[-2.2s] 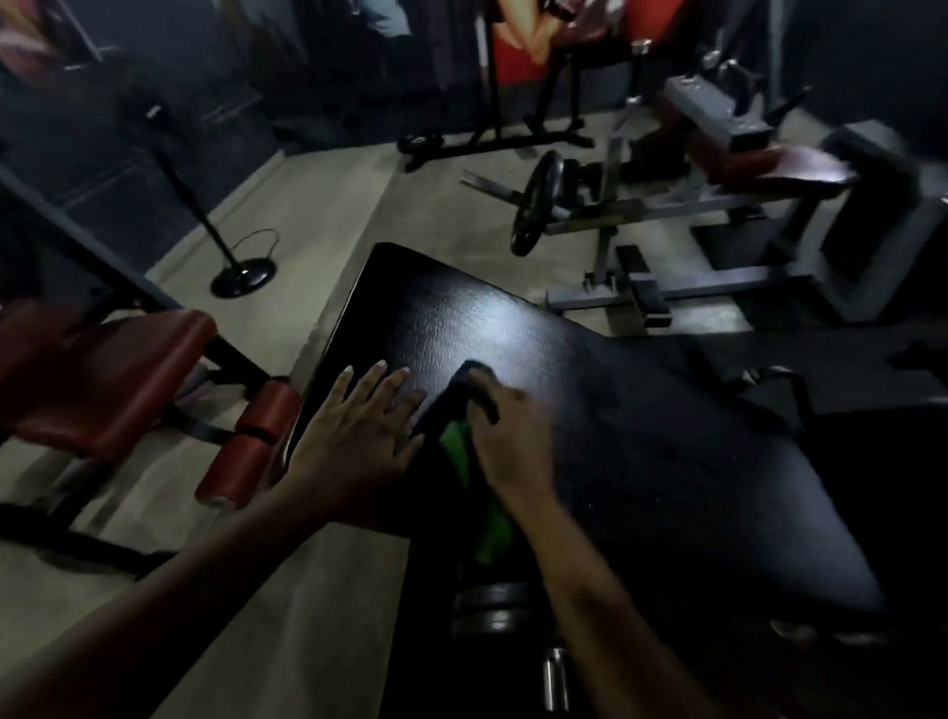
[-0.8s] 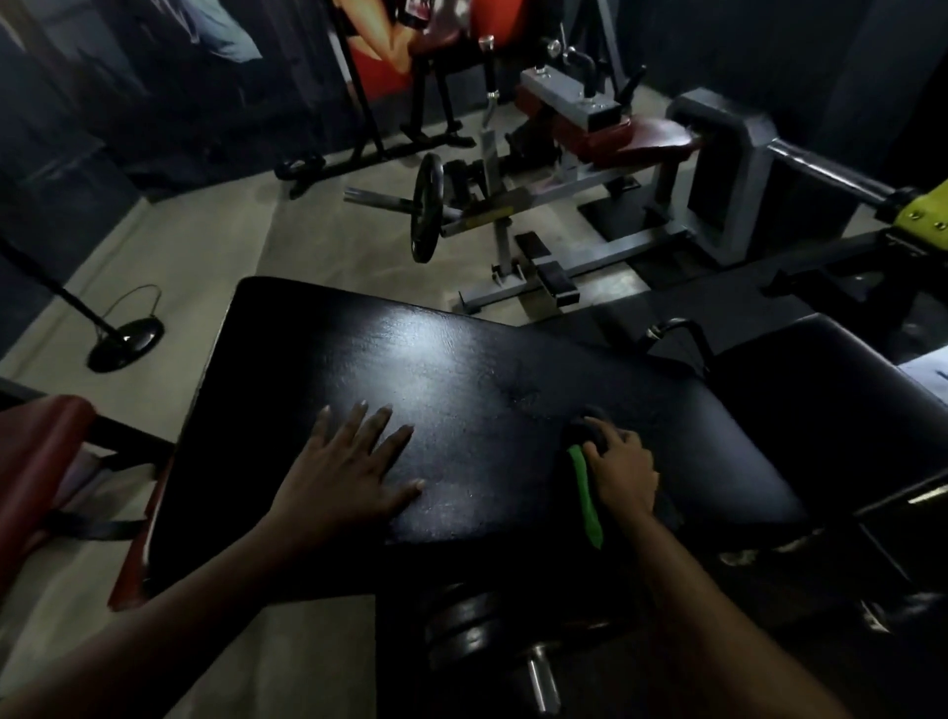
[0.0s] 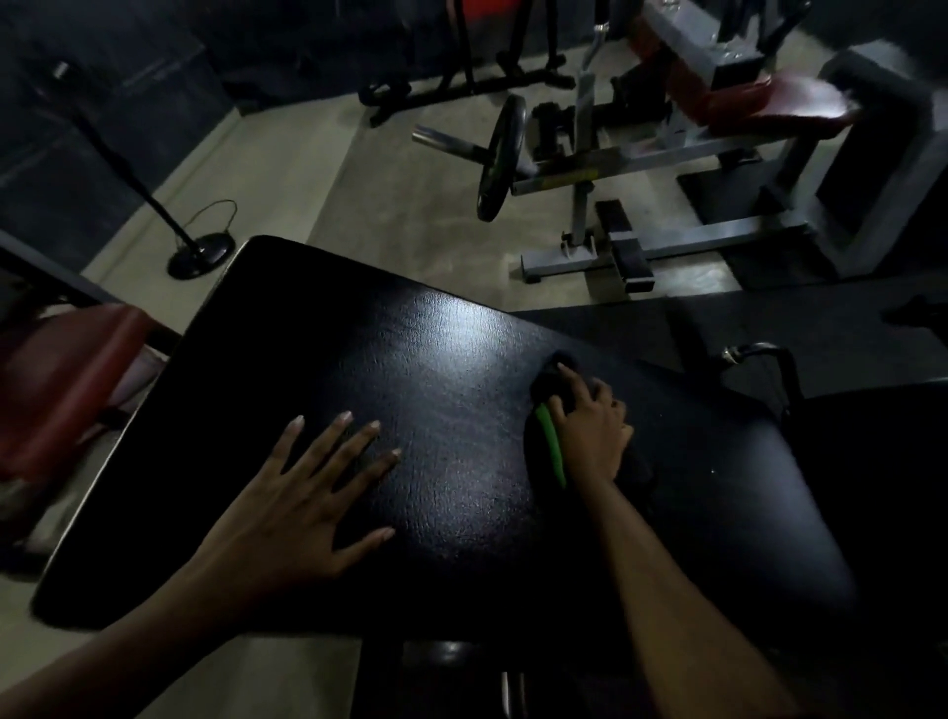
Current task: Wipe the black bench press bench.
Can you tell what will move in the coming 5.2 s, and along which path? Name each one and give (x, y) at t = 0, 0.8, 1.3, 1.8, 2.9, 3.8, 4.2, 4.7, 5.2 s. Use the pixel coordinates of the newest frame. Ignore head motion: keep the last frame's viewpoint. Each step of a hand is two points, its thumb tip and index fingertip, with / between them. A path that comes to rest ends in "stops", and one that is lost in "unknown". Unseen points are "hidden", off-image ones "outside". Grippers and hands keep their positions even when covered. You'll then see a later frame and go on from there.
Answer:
dark grey and green cleaning cloth: (566, 427) (547, 363) (503, 431) (606, 416) (558, 516) (556, 478) (678, 415) (596, 385) (709, 399)
left hand: (388, 513)/(374, 456) (428, 467)/(417, 418) (429, 463)/(412, 416) (435, 474)/(424, 412) (516, 533)/(491, 488) (567, 479)/(533, 406) (606, 461)/(573, 440) (597, 466)/(557, 447) (603, 465)/(577, 429)
right hand: (556, 396)/(568, 365) (533, 324)/(544, 310) (454, 416)/(469, 365) (593, 387)/(617, 368) (525, 514)/(533, 448) (537, 459)/(542, 407) (665, 397)/(676, 370) (561, 377)/(553, 339) (693, 376)/(700, 365)

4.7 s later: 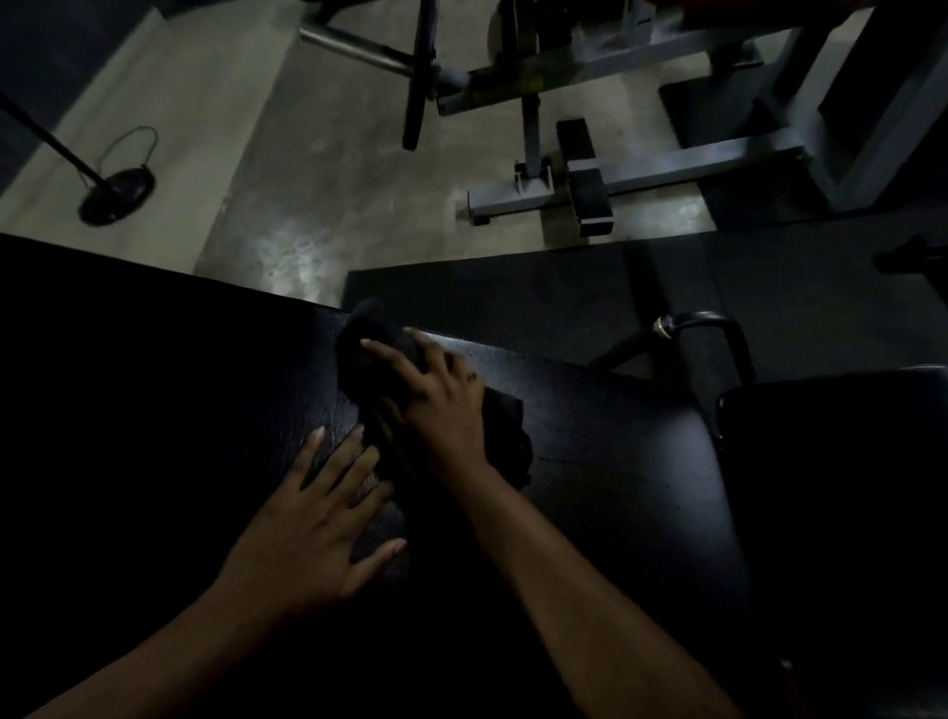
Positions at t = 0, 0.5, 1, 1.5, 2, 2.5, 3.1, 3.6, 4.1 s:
dark grey and green cleaning cloth: (422, 403) (613, 396) (473, 509) (641, 499) (688, 619) (635, 580) (729, 512) (680, 420) (721, 479)
left hand: (397, 529)/(372, 486) (402, 529)/(395, 462) (403, 525)/(397, 459) (409, 528)/(397, 465) (573, 585)/(542, 535) (568, 589)/(541, 529) (579, 509)/(552, 462) (573, 507)/(553, 456) (579, 507)/(555, 454)
right hand: (365, 396)/(359, 339) (594, 366)/(609, 350) (437, 507)/(466, 440) (622, 472)/(647, 443) (658, 595)/(685, 548) (617, 548)/(638, 497) (694, 469)/(714, 443) (650, 393)/(656, 371) (704, 450)/(723, 434)

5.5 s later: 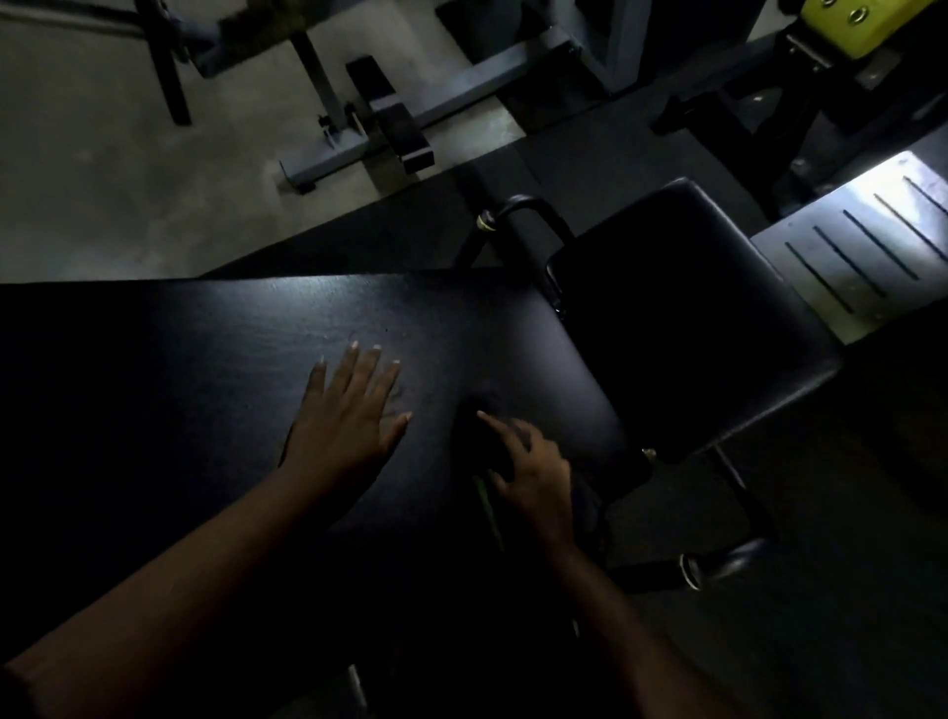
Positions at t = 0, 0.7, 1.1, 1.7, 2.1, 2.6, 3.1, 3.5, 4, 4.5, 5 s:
dark grey and green cleaning cloth: (507, 477) (465, 386) (530, 297) (587, 369) (496, 452) (459, 428) (272, 555) (442, 365) (269, 459) (287, 347) (129, 599)
left hand: (411, 419)/(386, 376) (408, 428)/(379, 391) (407, 427)/(382, 384) (410, 427)/(382, 389) (398, 450)/(369, 398) (214, 623)/(184, 565) (215, 637)/(181, 557) (216, 632)/(185, 551) (219, 627)/(184, 543) (222, 623)/(184, 538) outside
right hand: (494, 450)/(494, 402) (441, 389)/(438, 340) (498, 287)/(511, 261) (571, 370)/(570, 333) (466, 463)/(475, 406) (442, 425)/(453, 376) (249, 594)/(229, 513) (421, 357)/(440, 320) (304, 419)/(271, 367) (246, 331)/(245, 285) (94, 612)/outside

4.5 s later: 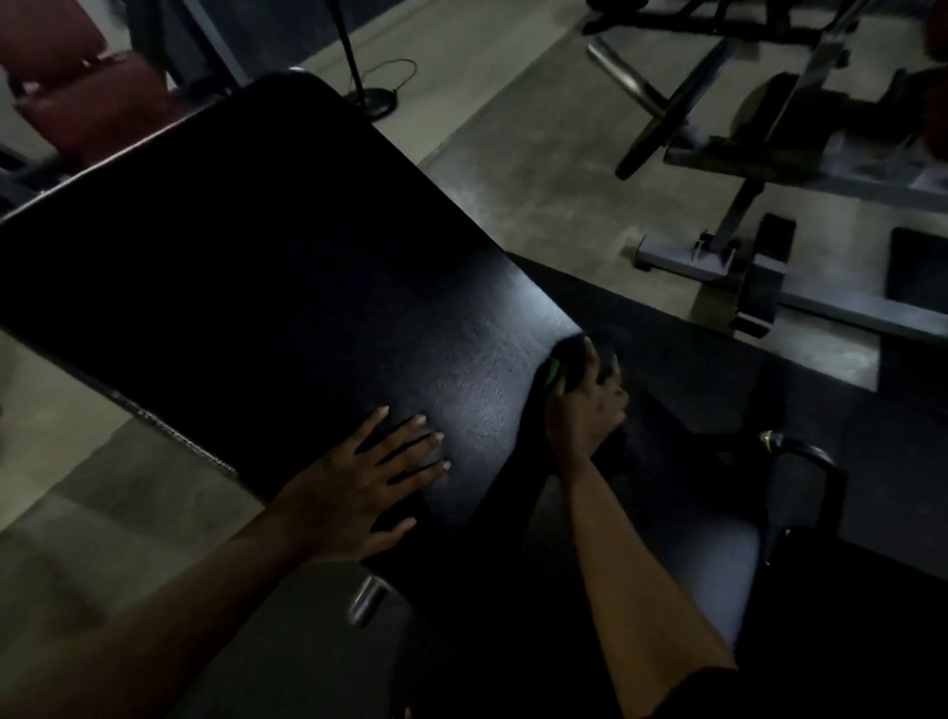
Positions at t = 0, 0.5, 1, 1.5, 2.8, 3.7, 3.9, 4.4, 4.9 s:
dark grey and green cleaning cloth: (572, 400) (423, 468) (386, 427) (504, 278) (280, 316) (141, 216) (101, 292) (313, 470) (432, 283)
left hand: (417, 514)/(445, 454) (327, 525)/(274, 463) (251, 438)/(192, 439) (260, 442)/(183, 441) (81, 357)/(18, 345) (70, 374)/(31, 354) (79, 375)/(32, 361) (120, 391)/(54, 386) (151, 377)/(83, 379)
right hand: (564, 372)/(589, 345) (408, 457)/(381, 414) (366, 422)/(342, 373) (473, 265)/(478, 223) (213, 317)/(194, 264) (76, 231)/(26, 187) (68, 320)/(3, 289) (277, 491)/(231, 472) (373, 272)/(382, 235)

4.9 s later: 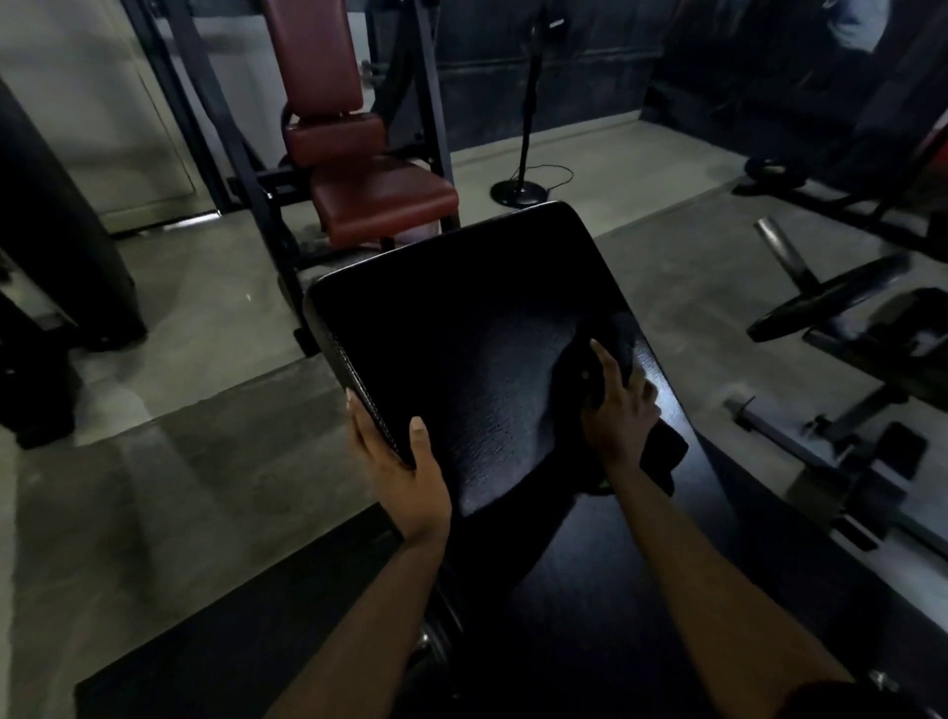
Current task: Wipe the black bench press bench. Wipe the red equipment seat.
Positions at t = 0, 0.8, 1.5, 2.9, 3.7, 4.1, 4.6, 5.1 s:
dark grey and green cleaning cloth: (622, 408) (290, 476) (219, 339) (330, 106) outside outside outside outside
left hand: (414, 416)/(354, 393) (168, 459)/(144, 430) (87, 354)/(90, 344) (262, 84)/(263, 86) outside outside stops
right hand: (577, 381)/(588, 351) (243, 461)/(225, 406) (180, 319)/(175, 296) (320, 87)/(322, 75) outside outside outside outside

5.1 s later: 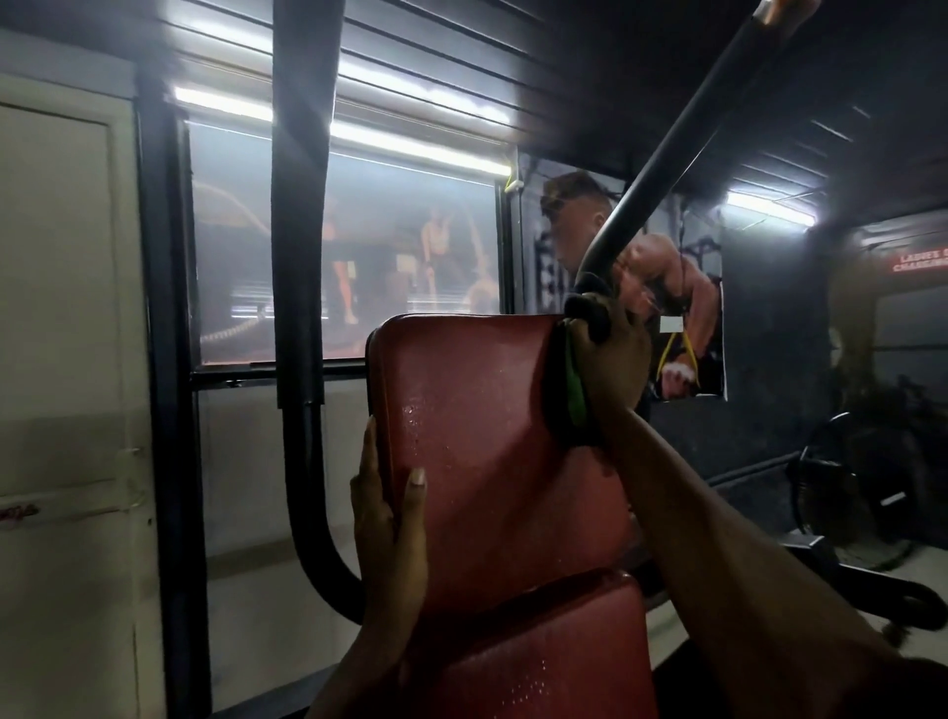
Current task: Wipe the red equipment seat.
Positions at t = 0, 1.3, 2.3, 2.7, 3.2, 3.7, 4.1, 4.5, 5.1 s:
dark grey and green cleaning cloth: (590, 368) (493, 653) (461, 523) (531, 582) (579, 517) (522, 616) (590, 466) (470, 503) (503, 389)
left hand: (415, 474)/(370, 414) (398, 435)/(357, 389) (340, 419)/(347, 376) (403, 477)/(373, 422) (402, 487)/(373, 429) (404, 436)/(359, 391) (400, 388)/(366, 345) (393, 387)/(364, 347) (391, 389)/(372, 346)
right hand: (571, 318)/(584, 297) (488, 590)/(516, 519) (414, 535)/(403, 483) (531, 555)/(516, 493) (559, 513)/(572, 443) (527, 571)/(538, 484) (571, 428)/(612, 374) (453, 470)/(470, 383) (452, 345)/(465, 291)

